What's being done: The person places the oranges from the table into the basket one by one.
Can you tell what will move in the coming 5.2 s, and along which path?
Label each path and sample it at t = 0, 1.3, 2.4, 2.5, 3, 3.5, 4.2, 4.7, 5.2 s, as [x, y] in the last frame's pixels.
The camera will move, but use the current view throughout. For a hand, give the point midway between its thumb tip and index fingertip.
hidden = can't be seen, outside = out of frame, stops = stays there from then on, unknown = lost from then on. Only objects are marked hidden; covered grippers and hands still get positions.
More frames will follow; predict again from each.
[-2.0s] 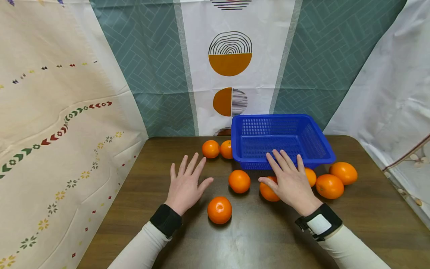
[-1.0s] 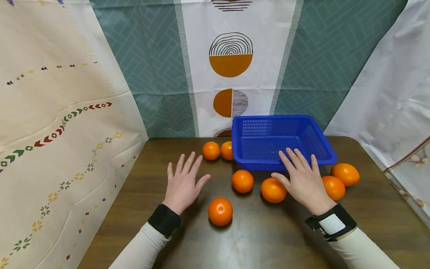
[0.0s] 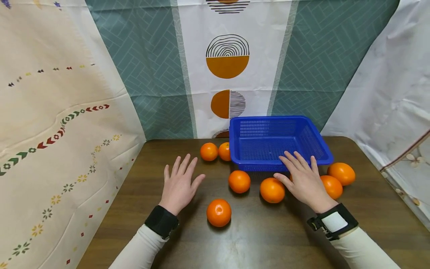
blue plastic basket: [277, 143] [262, 143] [247, 145] [245, 145] [242, 146] stops
orange: [209, 152] [196, 151] [184, 151] stops
orange: [226, 152] [212, 153] [197, 156] [196, 157] [193, 159] stops
right hand: [276, 166] [259, 167] [242, 171] [241, 171] unknown

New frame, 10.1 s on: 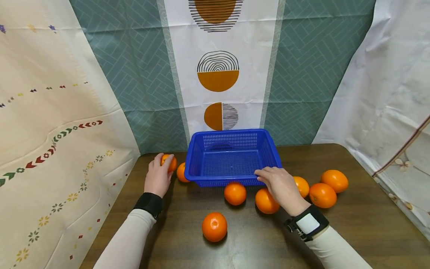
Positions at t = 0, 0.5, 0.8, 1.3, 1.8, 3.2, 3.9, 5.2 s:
orange: [168, 163] [168, 166] [171, 166] [177, 163] [187, 162] [207, 149] [208, 150] [210, 156]
left hand: [170, 164] [170, 166] [174, 168] [181, 166] [191, 164] [209, 149] [210, 149] [213, 156]

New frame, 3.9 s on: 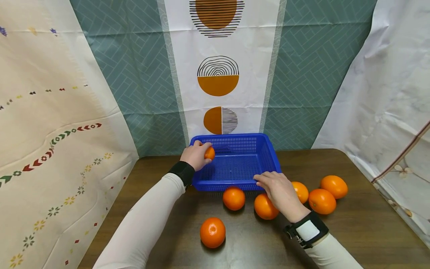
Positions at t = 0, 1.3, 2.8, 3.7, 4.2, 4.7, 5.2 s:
orange: [207, 153] [210, 160] [210, 163] stops
left hand: [210, 152] [212, 160] [214, 162] [214, 163] [215, 162] [218, 154] [212, 153]

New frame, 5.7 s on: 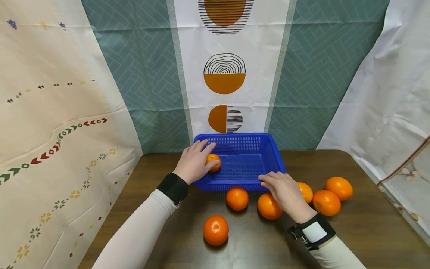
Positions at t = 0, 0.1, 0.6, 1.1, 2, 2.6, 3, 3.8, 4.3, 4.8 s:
left hand: [215, 153] [214, 154] [208, 161] [194, 169] [179, 172] [184, 171] [185, 171] [190, 171] stops

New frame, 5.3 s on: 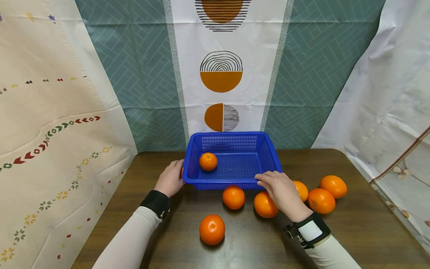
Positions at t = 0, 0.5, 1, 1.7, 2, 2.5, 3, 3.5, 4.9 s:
orange: [181, 172] [176, 171] [172, 171] [170, 166] [173, 163] [180, 160] [189, 158] [195, 158] [205, 164]
left hand: [184, 169] [178, 169] [172, 169] [171, 164] [173, 161] [180, 159] [189, 157] [197, 157] [207, 161]

